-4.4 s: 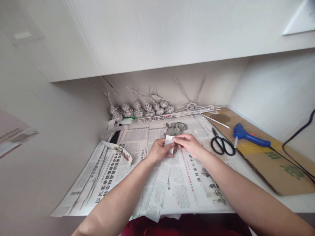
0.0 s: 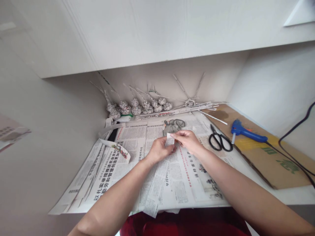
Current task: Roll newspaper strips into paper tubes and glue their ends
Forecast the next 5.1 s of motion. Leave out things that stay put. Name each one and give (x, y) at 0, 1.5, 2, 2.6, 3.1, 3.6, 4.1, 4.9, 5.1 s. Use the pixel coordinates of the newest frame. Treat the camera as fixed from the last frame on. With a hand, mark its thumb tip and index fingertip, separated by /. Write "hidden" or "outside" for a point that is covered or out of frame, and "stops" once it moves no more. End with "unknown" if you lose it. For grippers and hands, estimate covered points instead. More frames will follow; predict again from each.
left hand: (175, 146)/(175, 145) (174, 139)/(175, 142) (175, 142)/(175, 143) (176, 144)/(176, 145) (175, 141)/(176, 145) (177, 142)/(177, 147) stops

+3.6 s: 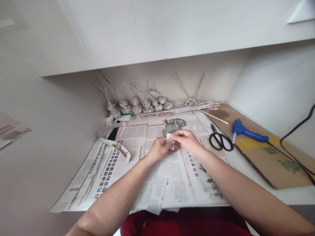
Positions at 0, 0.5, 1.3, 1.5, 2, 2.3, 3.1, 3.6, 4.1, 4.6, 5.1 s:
newspaper strip with green print: (165, 159) (165, 160) (166, 160) (167, 160) (168, 162) (168, 161) (169, 162) stops
left hand: (177, 141)/(178, 146) (176, 141)/(179, 146) (177, 142)/(178, 147) (177, 142)/(179, 147) (178, 143)/(181, 147) (179, 144)/(181, 148) (179, 144)/(183, 150) (180, 145)/(183, 150) (179, 144)/(182, 150) (180, 146)/(183, 151) (181, 147)/(183, 151)

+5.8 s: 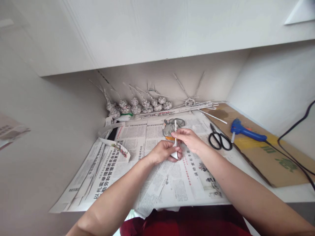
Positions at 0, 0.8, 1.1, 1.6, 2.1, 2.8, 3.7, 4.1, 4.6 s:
newspaper strip with green print: (171, 162) (174, 156) stops
right hand: (173, 134)/(176, 137) (172, 136)/(172, 139) (173, 135)/(173, 138) (173, 135)/(174, 138) (173, 136)/(172, 138) (174, 135)/(175, 138) (177, 129)/(176, 132) (175, 126)/(176, 129) (172, 125)/(167, 131)

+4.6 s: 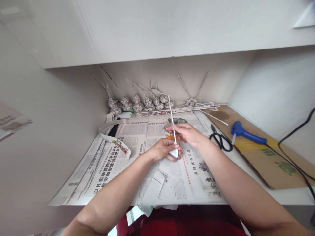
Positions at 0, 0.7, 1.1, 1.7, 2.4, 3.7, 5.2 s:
right hand: (175, 124)/(169, 130) (172, 128)/(171, 130) (172, 130)/(171, 132) stops

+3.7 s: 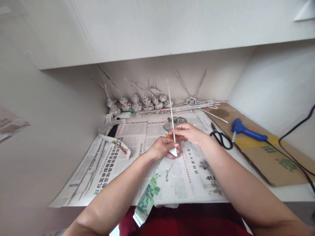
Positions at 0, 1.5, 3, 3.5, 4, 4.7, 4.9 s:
right hand: (172, 130)/(171, 132) (173, 130)/(172, 131) (174, 126)/(173, 124) (173, 126)/(175, 130) (177, 123)/(173, 119) (170, 127)/(170, 132) (172, 129)/(169, 132)

